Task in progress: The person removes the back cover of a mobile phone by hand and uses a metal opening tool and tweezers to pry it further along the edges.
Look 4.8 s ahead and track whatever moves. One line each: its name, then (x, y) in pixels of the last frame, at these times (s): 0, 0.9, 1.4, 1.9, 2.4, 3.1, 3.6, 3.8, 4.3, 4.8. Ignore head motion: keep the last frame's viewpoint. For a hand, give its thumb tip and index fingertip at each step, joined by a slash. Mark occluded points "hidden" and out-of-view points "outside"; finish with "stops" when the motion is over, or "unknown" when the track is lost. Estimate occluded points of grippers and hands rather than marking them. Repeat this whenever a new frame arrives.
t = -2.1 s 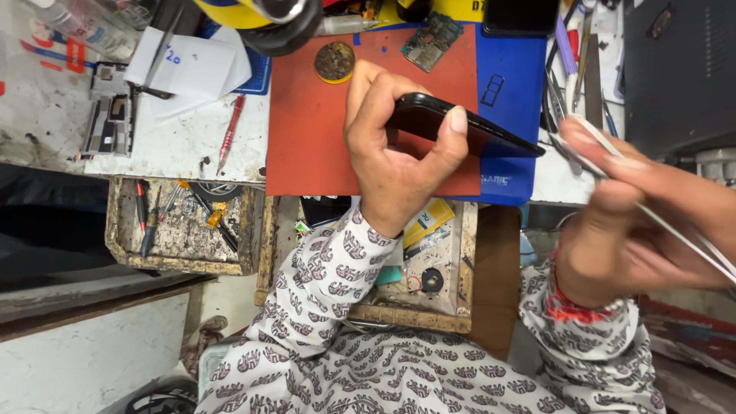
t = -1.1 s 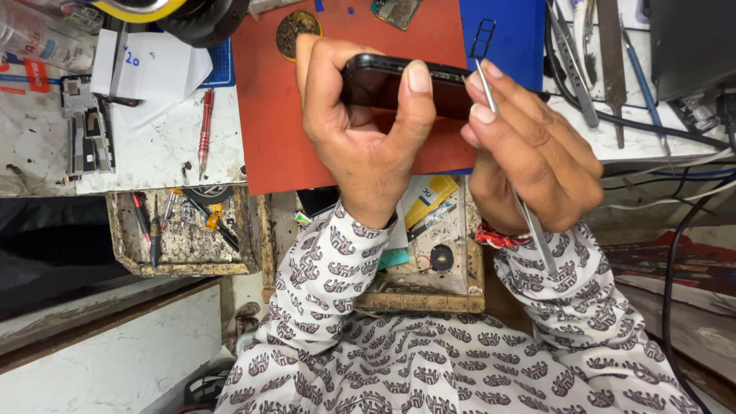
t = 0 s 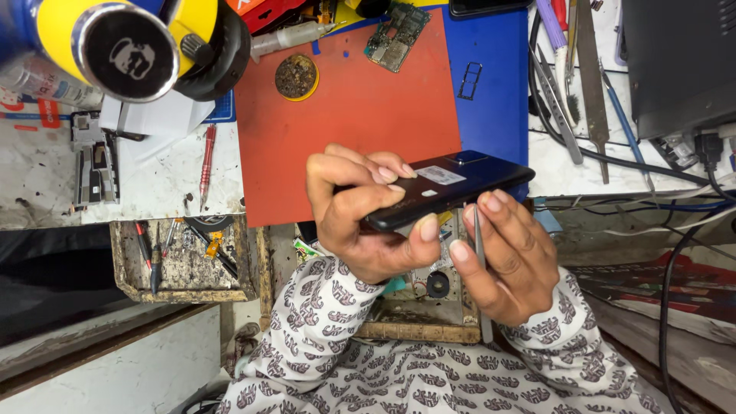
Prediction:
black smartphone: (449, 189) (451, 190) (451, 189) (453, 188) (452, 187) (439, 176) (437, 170) (435, 173) (408, 180) (402, 167)
metal tweezers: (480, 259) (477, 272) (475, 271) (473, 272) (473, 272) (447, 267) (442, 256) (446, 262) (427, 265) (616, 240)
left hand: (441, 218)/(396, 193) (443, 228)/(401, 200) (441, 227)/(401, 199) (441, 225)/(402, 198) (438, 224)/(398, 194) (415, 204)/(372, 179) (409, 195)/(369, 177) (406, 196)/(369, 183) (380, 193)/(352, 178) (371, 185)/(346, 173)
right hand: (462, 225)/(458, 238) (459, 227)/(454, 237) (458, 226)/(454, 236) (460, 219)/(452, 231) (459, 219)/(451, 232) (430, 225)/(425, 226) (429, 225)/(421, 215) (432, 227)/(422, 215) (412, 223)/(397, 217) (560, 207)/(577, 186)

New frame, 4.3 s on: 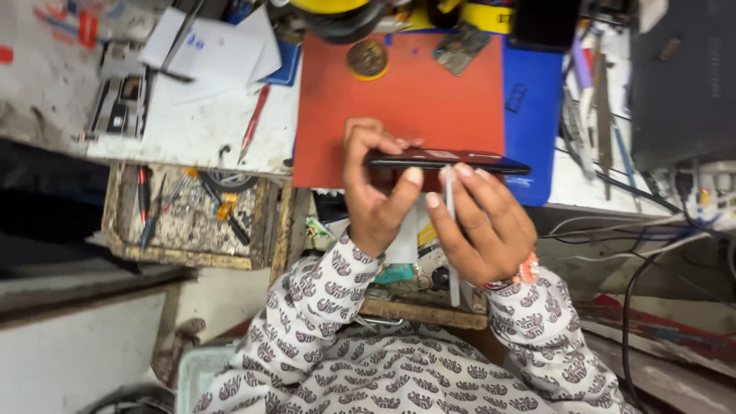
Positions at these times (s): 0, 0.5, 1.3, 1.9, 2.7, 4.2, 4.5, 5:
black smartphone: (449, 161) (443, 150) (433, 152) (431, 153) (427, 151) (440, 129) (436, 134) (434, 135)
metal tweezers: (452, 236) (615, 223) (487, 201) (485, 185) (483, 191) (531, 138) (525, 152) (490, 150)
left hand: (421, 168)/(395, 153) (414, 161)/(389, 148) (411, 159)/(386, 148) (406, 159)/(382, 147) (403, 157)/(378, 147) (400, 137)/(384, 126) (441, 157)/(440, 139) (431, 164)/(448, 148)
right hand: (443, 200)/(436, 189) (577, 194)/(587, 183) (485, 174)/(469, 145) (496, 193)/(477, 142) (521, 181)/(507, 148) (490, 137)/(501, 121) (487, 141)/(495, 126) (505, 156)/(480, 137)

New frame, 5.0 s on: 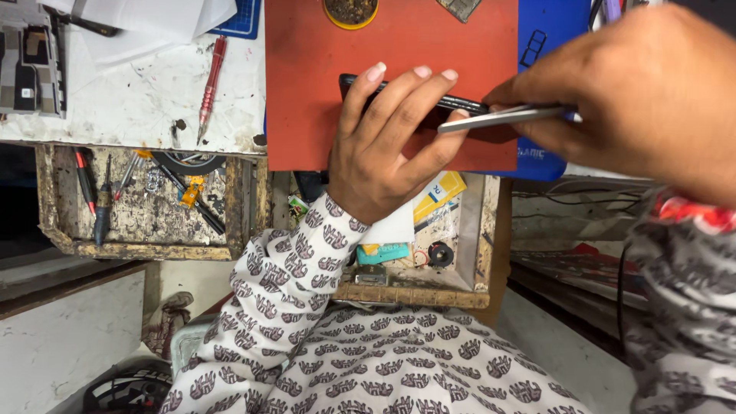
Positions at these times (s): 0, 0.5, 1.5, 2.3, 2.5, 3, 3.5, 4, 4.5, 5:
metal tweezers: (508, 117) (469, 82) (618, 135) (607, 151) (557, 191) (508, 195) (567, 193) (515, 198) (507, 188) (610, 188)
left hand: (439, 135)/(462, 117) (434, 128)/(459, 110) (440, 138)/(460, 115) (445, 141)/(461, 116) (451, 140)/(465, 116) (452, 143)/(473, 114) stops
right hand: (526, 125)/(496, 102) (502, 113)/(475, 75) (614, 126)/(605, 126) (524, 128)/(545, 110) (505, 136)/(519, 129) (495, 150)/(492, 150) (508, 136)/(523, 136) (504, 152)/(498, 150) (499, 158)/(502, 152) (555, 142)/(593, 139)

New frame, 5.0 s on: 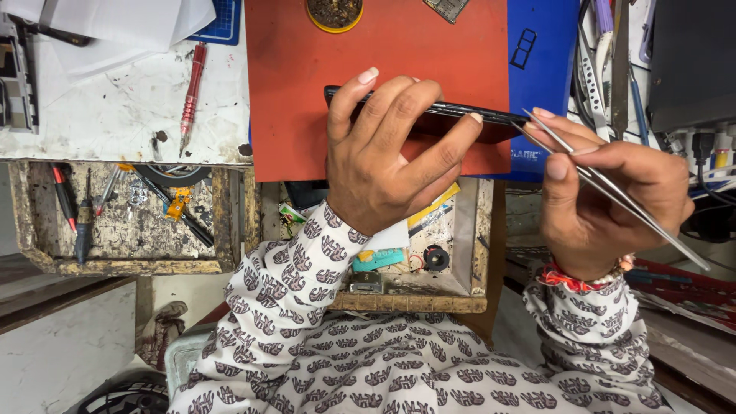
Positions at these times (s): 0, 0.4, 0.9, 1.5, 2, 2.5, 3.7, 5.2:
metal tweezers: (615, 192) (614, 185) (522, 206) (618, 196) (631, 146) (631, 127) (627, 198) (563, 215)
left hand: (451, 149)/(468, 121) (450, 152)/(471, 122) (455, 151)/(477, 121) (451, 154)/(486, 119) (454, 147)/(492, 119) (455, 148)/(496, 118) (463, 155)/(501, 127) (463, 158)/(500, 126)
right hand: (557, 145)/(597, 141) (543, 139)/(567, 137) (501, 158)/(514, 164) (568, 150)/(607, 147) (574, 128)/(606, 118) (582, 113)/(612, 107) (560, 156)/(597, 154) (532, 158)/(536, 156)

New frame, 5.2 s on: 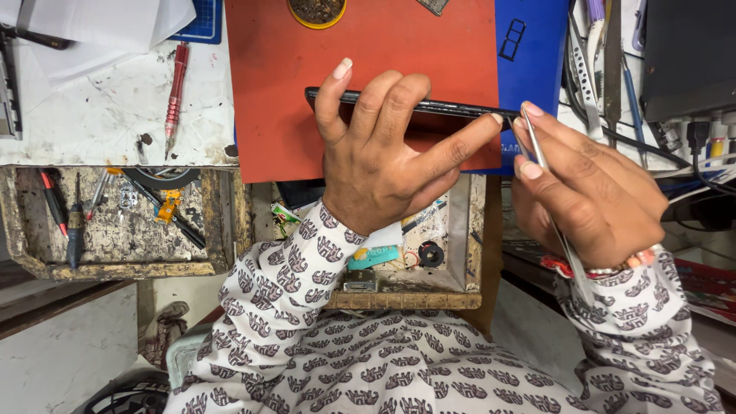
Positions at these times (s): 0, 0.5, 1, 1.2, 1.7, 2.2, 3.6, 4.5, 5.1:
black smartphone: (422, 110) (422, 110) (408, 109) (403, 114) (410, 116) (405, 117) (401, 116) (362, 264) (337, 360)
metal tweezers: (554, 207) (509, 209) (525, 206) (547, 206) (579, 203) (547, 212) (643, 65) (563, 29) (563, 29)
left hand: (454, 153)/(489, 119) (455, 152)/(490, 117) (465, 162)/(487, 120) (456, 157)/(485, 118) (456, 157)/(485, 122) (458, 157)/(487, 117) (468, 146)/(488, 116) (409, 361)/(410, 288) (225, 323)/(329, 285)
right hand: (522, 150)/(524, 148) (500, 163)/(502, 157) (500, 154)/(504, 147) (506, 162)/(510, 150) (514, 154)/(533, 149) (509, 152)/(516, 142) (580, 78)/(602, 57) (456, 380)/(477, 375) outside/(503, 372)

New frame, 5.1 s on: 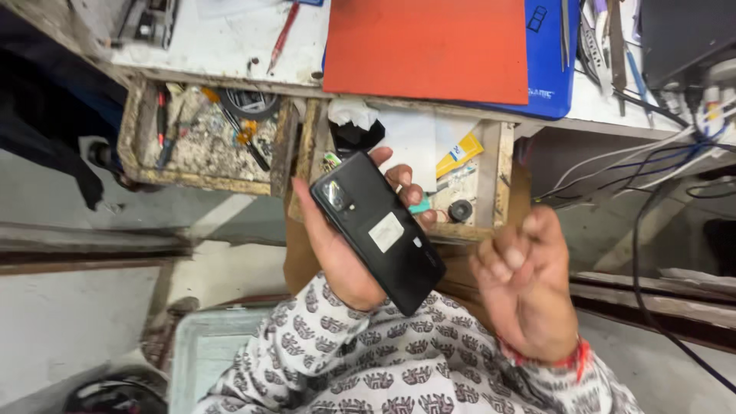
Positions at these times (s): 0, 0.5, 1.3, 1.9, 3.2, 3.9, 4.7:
black smartphone: (377, 232) (352, 267) (389, 288) (389, 243) (429, 280) (430, 303) (430, 299)
left hand: (292, 186)/(382, 162) (266, 228)/(362, 186) (365, 229)/(412, 227) (330, 177)/(390, 172) (443, 282)/(438, 188) (454, 300)/(447, 212) (454, 295)/(445, 210)
right hand: (504, 271)/(518, 234) (442, 263)/(473, 252) (457, 269)/(462, 254) (444, 261)/(455, 224) (450, 287)/(484, 273) (475, 290)/(486, 289) (468, 298)/(472, 299)

